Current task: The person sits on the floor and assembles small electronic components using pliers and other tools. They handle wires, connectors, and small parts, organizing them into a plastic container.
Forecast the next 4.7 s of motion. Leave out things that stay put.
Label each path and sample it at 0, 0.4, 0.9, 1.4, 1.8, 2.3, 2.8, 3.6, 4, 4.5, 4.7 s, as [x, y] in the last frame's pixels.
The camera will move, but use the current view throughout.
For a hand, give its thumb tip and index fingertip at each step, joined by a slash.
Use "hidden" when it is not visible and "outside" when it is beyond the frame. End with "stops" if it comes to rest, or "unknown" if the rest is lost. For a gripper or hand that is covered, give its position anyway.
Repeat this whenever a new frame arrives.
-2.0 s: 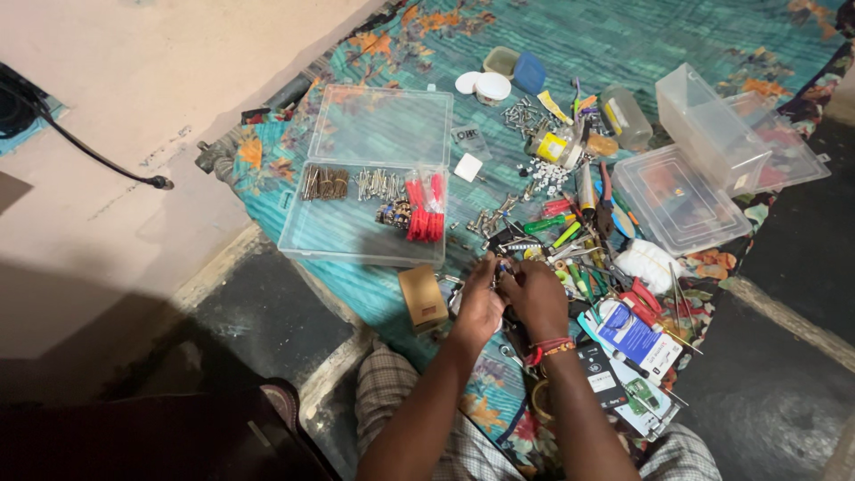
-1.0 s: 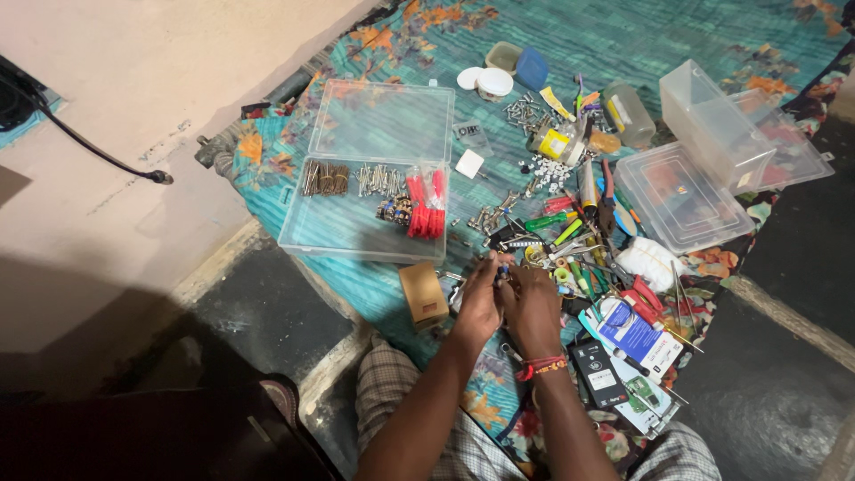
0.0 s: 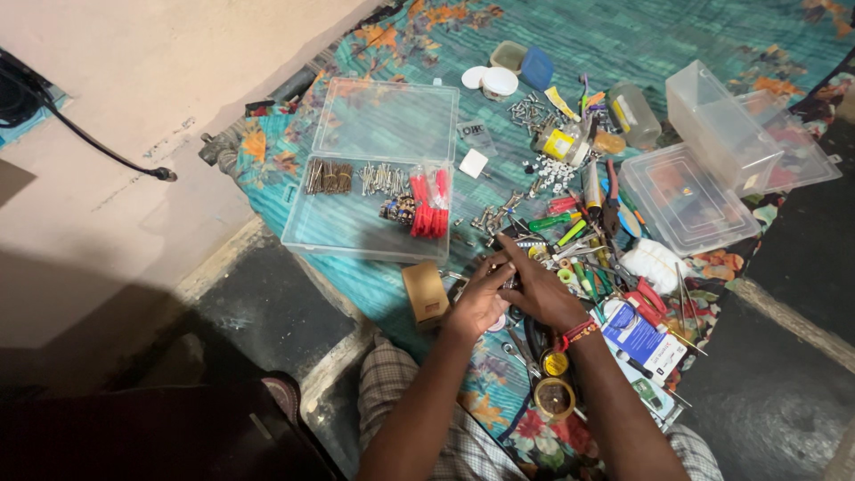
bundle of small metal bits: [512, 278] [515, 283] [512, 284] [501, 280] [503, 284] [504, 283] [507, 285] [427, 251] [445, 255] [477, 262] [488, 269]
left hand: [507, 269]/[509, 256] [514, 275]/[511, 261] [513, 281]/[513, 258] [511, 284]/[512, 263] [516, 298]/[520, 270] [521, 293]/[518, 267] [523, 294]/[525, 271] [444, 247]/[439, 235] [458, 254]/[455, 239] [487, 266]/[487, 251] [495, 267]/[496, 257]
right hand: [502, 295]/[504, 235] [501, 296]/[510, 239] [501, 298]/[507, 242] [500, 306]/[499, 253] [505, 309]/[510, 271] [512, 311]/[507, 268] [511, 313]/[514, 263] [512, 273]/[509, 264] [509, 290]/[498, 278] [568, 276]/[576, 271] [561, 283]/[569, 279]

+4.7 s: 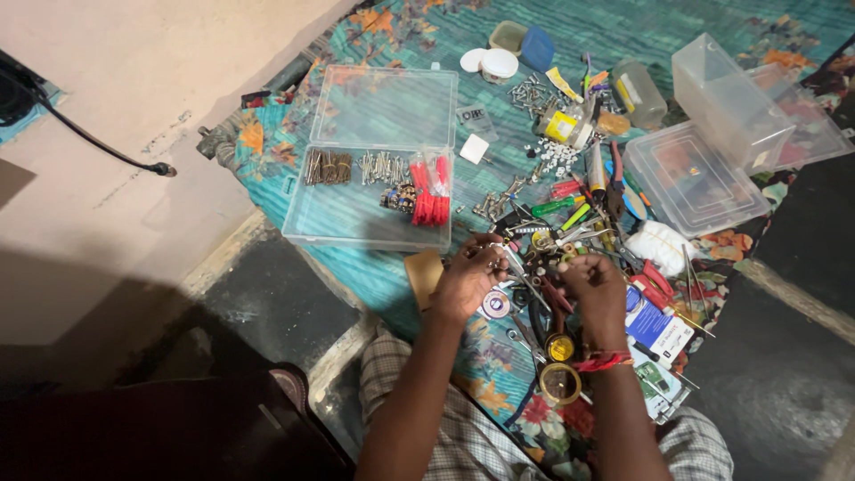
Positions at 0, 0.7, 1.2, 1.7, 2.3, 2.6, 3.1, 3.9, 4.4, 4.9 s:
bundle of small metal bits: [486, 254] [501, 261] [485, 254] [476, 254] [476, 254] [478, 256] [486, 255] [507, 254] stops
left hand: [494, 251]/[495, 242] [497, 249]/[501, 243] [486, 243]/[484, 242] [474, 238]/[473, 234] [474, 238]/[473, 233] [477, 239]/[476, 235] [483, 243]/[484, 238] [502, 246]/[505, 238] stops
right hand: [562, 267]/[570, 263] [505, 264]/[513, 260] [530, 258]/[531, 251] [534, 265]/[543, 257] [510, 270]/[511, 267] [509, 273]/[508, 269] [524, 268]/[521, 257] [513, 249]/[515, 238] [518, 247]/[519, 236] [506, 265]/[509, 242]

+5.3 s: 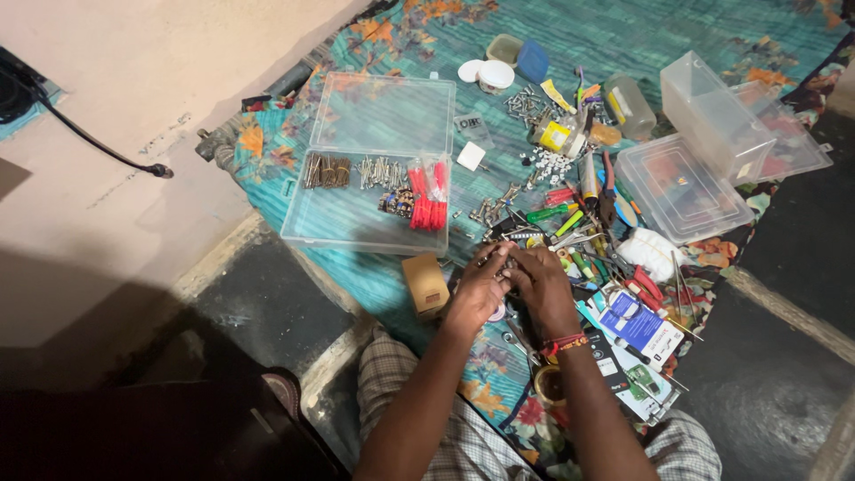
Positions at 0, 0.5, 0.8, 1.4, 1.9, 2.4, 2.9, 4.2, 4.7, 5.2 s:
left hand: [500, 251]/[506, 246] [505, 255]/[512, 250] [506, 256]/[515, 250] [501, 256]/[510, 250] [503, 255]/[507, 250] [501, 254]/[509, 249] [502, 260]/[503, 247] [513, 272]/[516, 259] [505, 279]/[509, 256] [514, 280]/[500, 241]
right hand: [509, 273]/[510, 248] [507, 276]/[511, 250] [507, 280]/[509, 251] [500, 292]/[500, 242] [511, 277]/[513, 233] [508, 276]/[506, 229] [495, 292]/[491, 223] [508, 294]/[504, 229] [499, 298]/[495, 240] [598, 278]/[594, 265]

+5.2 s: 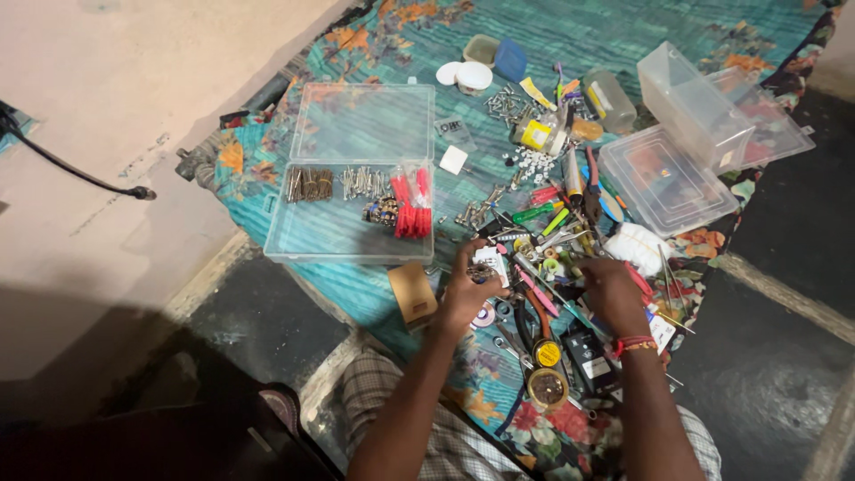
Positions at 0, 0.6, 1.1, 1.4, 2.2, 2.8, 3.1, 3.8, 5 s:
bundle of small metal bits: [481, 274] [519, 294] [523, 293] [520, 288] [530, 296] [538, 315] stops
left hand: [500, 281]/[483, 243] [541, 306]/[525, 250] [546, 306]/[530, 255] [540, 299]/[525, 253] [551, 314]/[541, 254] [556, 339]/[548, 264] [543, 343]/[550, 268] [545, 327]/[547, 264] [560, 333]/[543, 267]
right hand: [584, 274]/[579, 261] [587, 282]/[587, 281] [575, 287]/[567, 288] [571, 290]/[564, 291] [589, 293]/[578, 271] [528, 340]/[551, 284] [531, 349]/[539, 295] [534, 350]/[540, 293] [558, 307]/[551, 282]

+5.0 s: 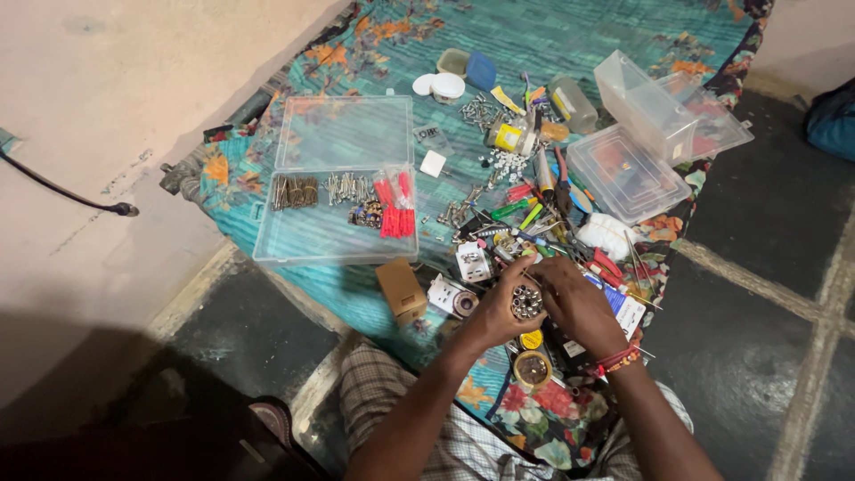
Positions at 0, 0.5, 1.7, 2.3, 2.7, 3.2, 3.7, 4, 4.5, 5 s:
bundle of small metal bits: [526, 302] [518, 295] [511, 286] stops
left hand: [545, 317]/[526, 255] [539, 314]/[515, 248] [536, 299]/[515, 244] [526, 299]/[529, 272] [517, 288]/[519, 273] [523, 288]/[521, 273] [521, 290]/[517, 272] [522, 285]/[520, 273] [524, 291]/[525, 273] [518, 283]/[519, 269]
right hand: [542, 292]/[534, 269] [545, 305]/[539, 282] [534, 299]/[534, 292] [546, 314]/[549, 322] [517, 320]/[533, 308] [516, 308]/[534, 302] [519, 310]/[529, 304] [524, 312]/[523, 309] [533, 307]/[532, 298] [527, 300]/[527, 289]

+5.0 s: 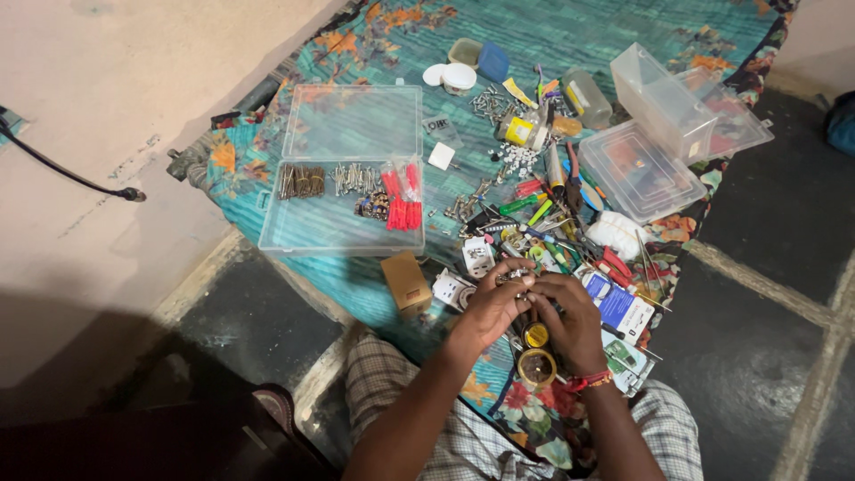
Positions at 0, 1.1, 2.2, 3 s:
left hand: [526, 280]/[528, 266] [524, 283]/[522, 258] [520, 291]/[531, 249] [538, 294]/[520, 240]
right hand: [534, 298]/[535, 287] [515, 305]/[511, 263] [514, 302]/[509, 265] [546, 290]/[544, 275]

